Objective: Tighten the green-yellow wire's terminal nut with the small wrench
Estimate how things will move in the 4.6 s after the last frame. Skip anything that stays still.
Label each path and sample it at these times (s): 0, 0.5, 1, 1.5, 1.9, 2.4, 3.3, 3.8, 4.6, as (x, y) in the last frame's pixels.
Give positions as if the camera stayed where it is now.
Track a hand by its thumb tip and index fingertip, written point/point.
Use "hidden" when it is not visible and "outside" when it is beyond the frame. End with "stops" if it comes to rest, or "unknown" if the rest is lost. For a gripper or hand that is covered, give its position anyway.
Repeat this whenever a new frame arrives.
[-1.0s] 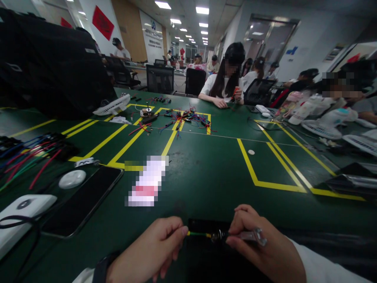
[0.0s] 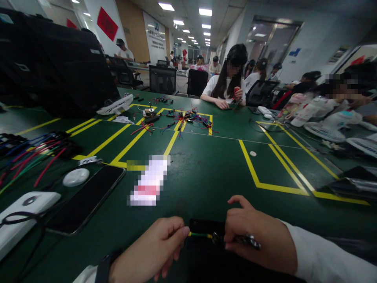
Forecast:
small silver wrench: (237, 238) (242, 230) (241, 244) (241, 243) (237, 239) (237, 237) (241, 242) (239, 243) (238, 240)
right hand: (230, 244)/(231, 248) (231, 239)/(235, 240) (230, 243)/(235, 247) (229, 247)/(233, 249) (232, 248)/(231, 247) (231, 247)/(231, 245) (229, 245)/(235, 246) (227, 246)/(231, 249) (231, 246)/(233, 248)

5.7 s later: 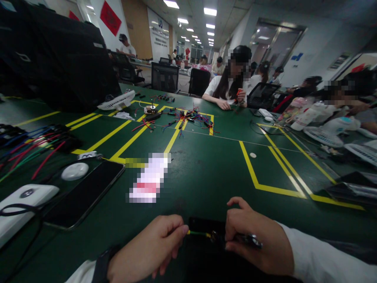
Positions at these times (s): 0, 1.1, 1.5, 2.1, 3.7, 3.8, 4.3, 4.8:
small silver wrench: (238, 237) (243, 239) (239, 244) (236, 240) (239, 242) (238, 240) (240, 243) (242, 246)

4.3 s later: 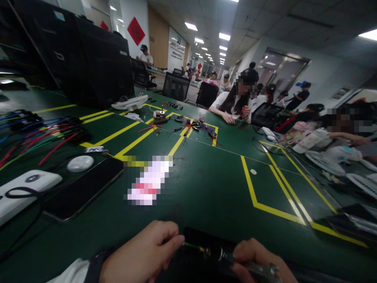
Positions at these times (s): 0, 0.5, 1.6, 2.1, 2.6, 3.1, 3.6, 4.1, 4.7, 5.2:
small silver wrench: (235, 261) (236, 265) (239, 249) (234, 263) (233, 255) (244, 242) (235, 259) (234, 258) (244, 245) (236, 256)

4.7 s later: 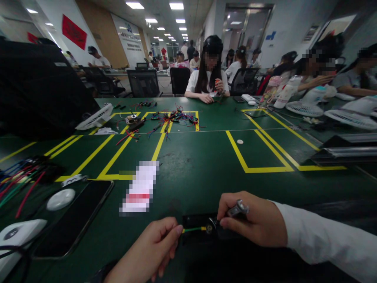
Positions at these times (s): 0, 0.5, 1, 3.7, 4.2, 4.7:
small silver wrench: (231, 213) (228, 224) (226, 230) (237, 222) (230, 233) (226, 227)
right hand: (223, 224)/(220, 224) (220, 229)/(221, 230) (219, 236)/(217, 236) (228, 227)/(225, 226) (225, 236)/(223, 240) (223, 230)/(219, 233)

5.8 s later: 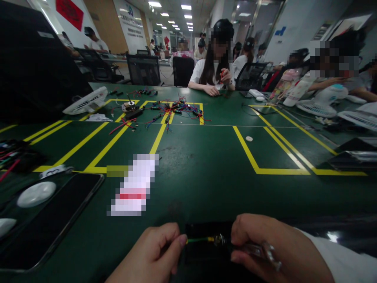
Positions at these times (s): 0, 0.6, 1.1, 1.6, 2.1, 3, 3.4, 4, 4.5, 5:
small silver wrench: (250, 248) (247, 244) (245, 240) (253, 245) (249, 248) (247, 239) (254, 253) (248, 252) (246, 239) (252, 249)
right hand: (241, 255)/(242, 254) (240, 253)/(237, 254) (240, 250)/(234, 251) (239, 250)/(243, 252) (239, 253)/(240, 255) (243, 248)/(238, 250) (240, 253)/(244, 256) (240, 256)/(237, 259) (241, 247)/(239, 249) (237, 253)/(242, 258)

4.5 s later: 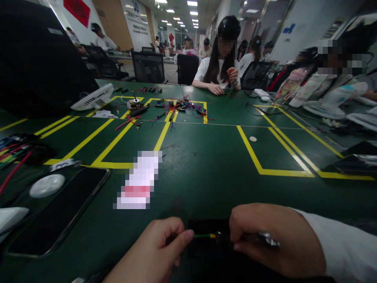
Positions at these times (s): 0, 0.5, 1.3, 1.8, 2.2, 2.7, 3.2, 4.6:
small silver wrench: (249, 237) (255, 248) (250, 243) (267, 241) (254, 248) (250, 241) (262, 228) (247, 234)
right hand: (244, 245)/(242, 247) (239, 251)/(244, 256) (244, 250)/(238, 254) (248, 244)/(253, 248) (238, 249)/(241, 252) (243, 248)/(239, 254) (243, 235)/(249, 239) (242, 243)/(240, 246)

